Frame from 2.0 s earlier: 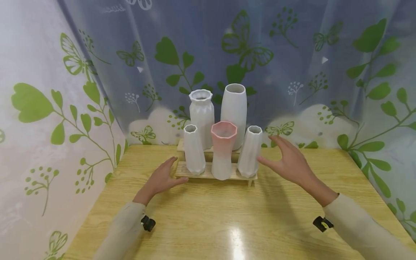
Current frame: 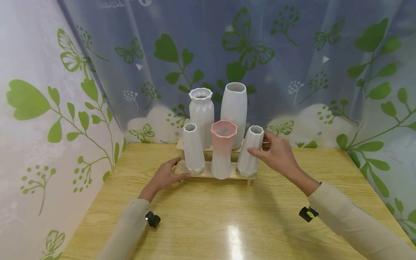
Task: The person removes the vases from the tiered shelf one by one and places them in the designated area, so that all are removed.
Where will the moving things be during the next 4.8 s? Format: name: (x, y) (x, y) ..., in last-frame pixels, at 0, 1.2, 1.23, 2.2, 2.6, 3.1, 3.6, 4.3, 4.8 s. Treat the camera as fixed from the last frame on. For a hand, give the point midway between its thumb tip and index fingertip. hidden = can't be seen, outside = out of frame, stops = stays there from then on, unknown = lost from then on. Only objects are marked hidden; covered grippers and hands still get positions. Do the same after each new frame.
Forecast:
small white tapered vase: (251, 152) (270, 149) (271, 148) (296, 143) (308, 142) (321, 140) (330, 140) (337, 143) (339, 144)
right hand: (250, 142) (268, 140) (269, 139) (296, 133) (306, 133) (317, 133) (326, 133) (336, 135) (339, 136)

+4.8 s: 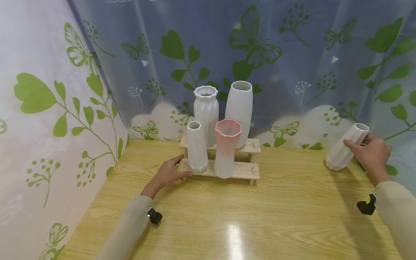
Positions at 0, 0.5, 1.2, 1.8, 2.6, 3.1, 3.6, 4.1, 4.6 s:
right hand: (346, 138) (348, 138) (353, 143) (345, 144) (316, 139) (299, 138) (282, 139) (268, 139) (251, 142)

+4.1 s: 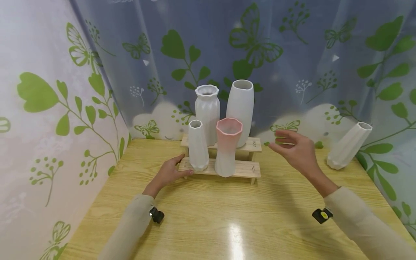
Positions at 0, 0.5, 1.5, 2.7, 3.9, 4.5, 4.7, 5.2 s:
pink and white flared vase: (227, 147) (227, 147) (227, 147) (227, 147) (237, 151) (259, 150) (268, 149) (287, 145)
right hand: (269, 137) (252, 141) (230, 144) (226, 145) (237, 149) (259, 148) (268, 147) (285, 143)

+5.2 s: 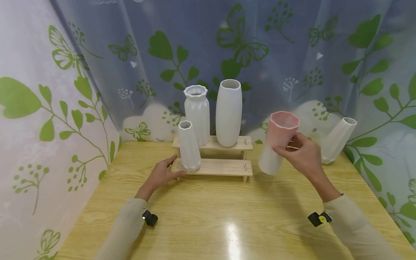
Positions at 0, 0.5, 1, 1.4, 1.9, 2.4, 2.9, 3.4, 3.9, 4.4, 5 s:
pink and white flared vase: (277, 142) (287, 139) (296, 137) (299, 137) (304, 136) (308, 137) stops
right hand: (274, 141) (284, 137) (292, 135) (295, 135) (300, 135) (304, 135) (306, 137) (307, 138) (307, 138) (311, 142) (297, 143)

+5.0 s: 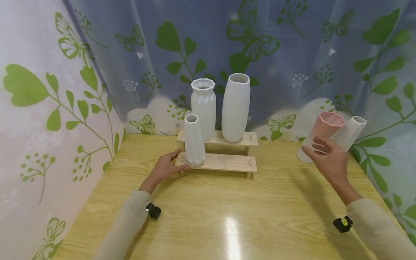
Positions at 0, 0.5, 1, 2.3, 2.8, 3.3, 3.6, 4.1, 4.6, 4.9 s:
right hand: (303, 142) (286, 139) (271, 137) (237, 139) (223, 141) (208, 141) (201, 140) (197, 140) stops

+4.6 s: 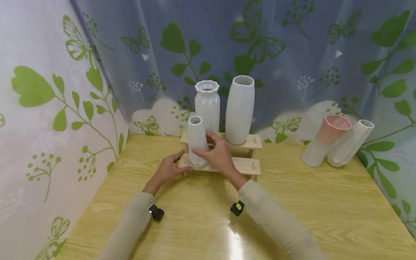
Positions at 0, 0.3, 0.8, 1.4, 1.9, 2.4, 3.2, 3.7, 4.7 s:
small white tapered vase: (198, 142) (197, 142) (200, 142) (206, 142) (214, 143) (224, 143) (243, 140) (256, 140) (280, 138)
right hand: (198, 140) (198, 140) (200, 140) (206, 141) (214, 142) (224, 143) (241, 140) (254, 138) (277, 138)

